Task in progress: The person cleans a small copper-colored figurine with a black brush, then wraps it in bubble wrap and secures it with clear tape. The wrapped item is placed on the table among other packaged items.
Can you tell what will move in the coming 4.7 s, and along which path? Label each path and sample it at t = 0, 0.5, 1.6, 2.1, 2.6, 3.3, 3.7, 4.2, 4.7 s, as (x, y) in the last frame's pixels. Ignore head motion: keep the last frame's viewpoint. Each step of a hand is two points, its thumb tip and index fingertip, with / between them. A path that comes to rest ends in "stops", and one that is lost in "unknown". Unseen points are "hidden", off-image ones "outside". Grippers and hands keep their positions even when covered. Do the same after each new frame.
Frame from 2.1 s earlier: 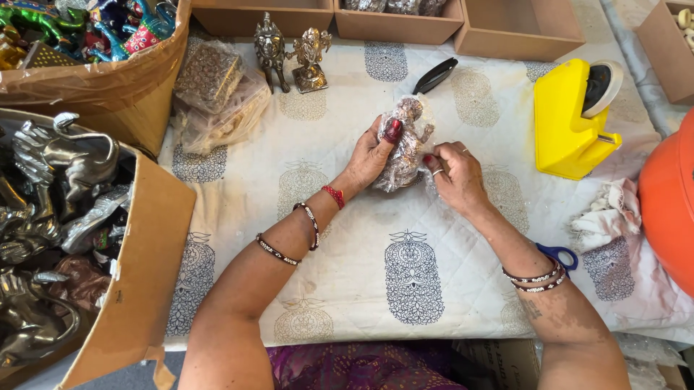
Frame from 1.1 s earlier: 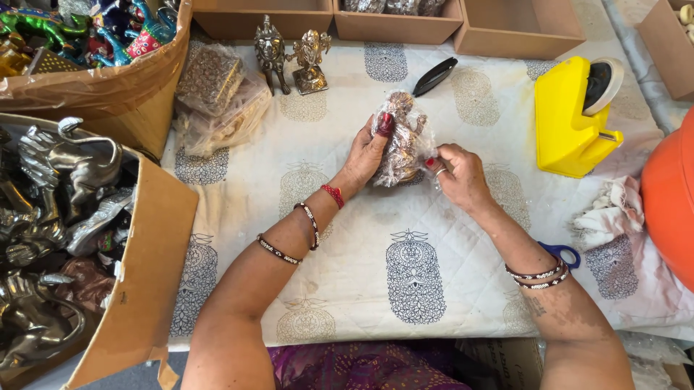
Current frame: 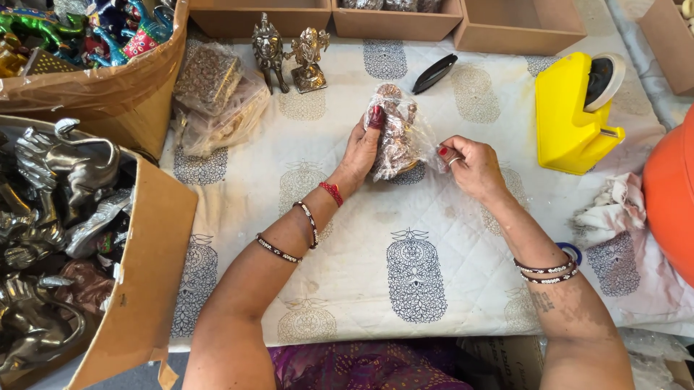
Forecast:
copper figurine in bubble wrap: (397, 134) (399, 136) (407, 148) (408, 152) (408, 152) (426, 161) (428, 164) (417, 156) (410, 152)
left hand: (379, 114)/(386, 108) (385, 121)/(388, 111) (401, 137)/(406, 121) (406, 140)/(408, 125) (405, 139)/(407, 126) (422, 159)/(408, 133) (426, 169)/(412, 141) (410, 148)/(397, 122) (407, 143)/(407, 132)
right hand: (441, 154)/(436, 152) (447, 142)/(446, 153) (440, 146)/(437, 162) (431, 157)/(431, 158) (429, 156)/(432, 162) (449, 155)/(438, 153) (450, 160)/(451, 165) (444, 166)/(425, 144) (445, 158)/(440, 155)

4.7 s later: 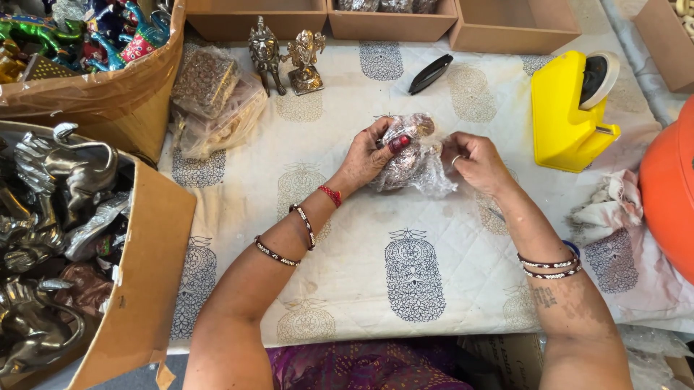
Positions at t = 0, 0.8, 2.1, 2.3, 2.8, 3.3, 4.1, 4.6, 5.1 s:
copper figurine in bubble wrap: (409, 153) (393, 129) (398, 141) (402, 143) (417, 148) (457, 166) (436, 167) (426, 164) (426, 168)
left hand: (405, 144)/(405, 133) (381, 117)/(388, 114) (395, 131)/(394, 121) (401, 132)/(391, 120) (414, 153)/(394, 129) (434, 184)/(439, 157) (438, 188)/(412, 114) (426, 182)/(424, 132) (413, 164)/(421, 134)
right hand: (443, 158)/(439, 155) (465, 129)/(479, 115) (437, 154)/(434, 150) (436, 145)/(440, 147) (435, 158)/(424, 162) (488, 133)/(442, 149) (441, 168)/(433, 158) (437, 167)/(428, 153) (435, 172)/(424, 155)

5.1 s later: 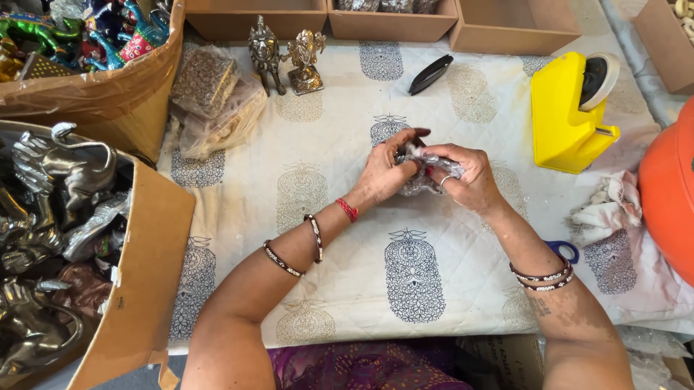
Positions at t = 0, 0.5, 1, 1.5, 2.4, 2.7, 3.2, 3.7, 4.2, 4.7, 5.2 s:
copper figurine in bubble wrap: (426, 170) (413, 171) (413, 162) (412, 154) (420, 142) (420, 141) (419, 141) (415, 145) (416, 152) (415, 145) (414, 145)
left hand: (414, 166)/(421, 136) (407, 166)/(409, 154) (396, 158)/(400, 149) (396, 177)/(407, 147) (395, 163)/(407, 140) (393, 163)/(407, 140) (394, 163)/(409, 141) (392, 170)/(411, 146) (394, 176)/(416, 157) (392, 167)/(409, 143) (391, 169)/(409, 145)
right hand: (435, 174)/(424, 157) (435, 167)/(421, 158) (410, 183)/(428, 127) (420, 169)/(427, 136) (465, 138)/(463, 133) (455, 147)/(453, 142) (451, 147)/(447, 140) (444, 154)/(435, 147) (440, 153)/(431, 140) (438, 152)/(426, 139) (436, 160)/(425, 149)

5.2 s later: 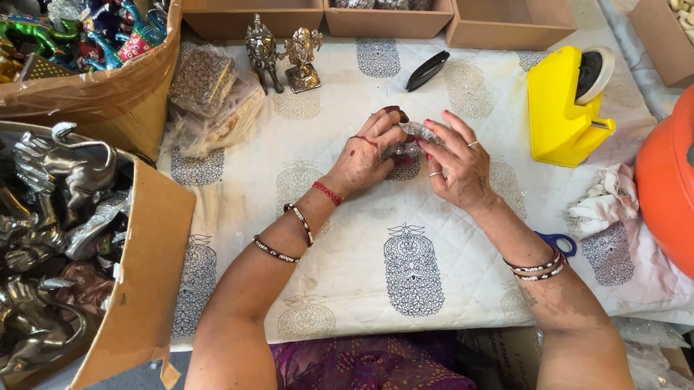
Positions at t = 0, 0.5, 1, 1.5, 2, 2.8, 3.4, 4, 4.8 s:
yellow tape dispenser: (567, 105) (567, 105) (567, 105) (567, 105) (560, 106) (553, 101) (531, 95) stops
right hand: (434, 155)/(422, 144) (462, 141)/(461, 129) (454, 151)/(458, 133) (547, 136)/(552, 127) (569, 119)/(616, 121) (550, 120)/(600, 117) (564, 104)/(571, 106) (561, 102)/(559, 104) (571, 108)/(566, 109)

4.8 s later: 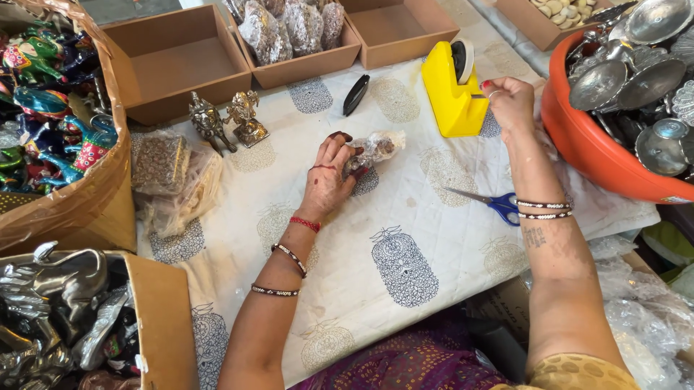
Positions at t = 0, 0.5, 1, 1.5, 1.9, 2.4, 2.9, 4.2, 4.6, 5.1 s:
copper figurine in bubble wrap: (375, 149) (375, 150) (376, 151) (377, 150) (369, 152) (371, 153) (372, 151) (369, 145) (367, 142) (351, 135)
strip of clear tape: (478, 85) (477, 101) (479, 107) (435, 114) (376, 141) (378, 146) hidden hidden hidden hidden
left hand: (353, 178)/(356, 153) (354, 178)/(356, 154) (356, 178)/(358, 153) (357, 179)/(363, 154) (355, 178)/(363, 154) (354, 178)/(364, 154) (353, 177)/(362, 153) (360, 169)/(355, 147) (360, 164)/(353, 141) (345, 153)/(331, 138)
right hand: (485, 85)/(482, 87) (480, 108)/(477, 110) (481, 108)/(481, 109) (439, 113)/(435, 111) (381, 141)/(375, 137) (382, 150)/(386, 136) (383, 150)/(385, 134) (392, 146)/(391, 122) (392, 145)/(395, 115) (376, 151)/(397, 104)

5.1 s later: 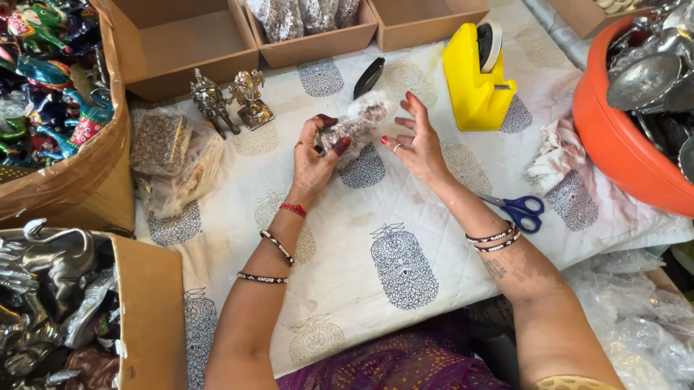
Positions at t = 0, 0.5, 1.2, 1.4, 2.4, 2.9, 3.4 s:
copper figurine in bubble wrap: (357, 124) (371, 130) (376, 143) (371, 141) (364, 140) (363, 141) (372, 143)
left hand: (350, 142)/(336, 126) (364, 155)/(352, 128) (375, 163)/(371, 128) (366, 166)/(360, 127) (358, 143)/(356, 128) (361, 151)/(357, 126) (363, 147)/(362, 135)
right hand: (384, 141)/(409, 92) (391, 138)/(421, 85) (385, 150)/(387, 118) (384, 151)/(388, 118) (385, 150)/(382, 123) (384, 152)/(380, 126) (406, 137)/(402, 109)

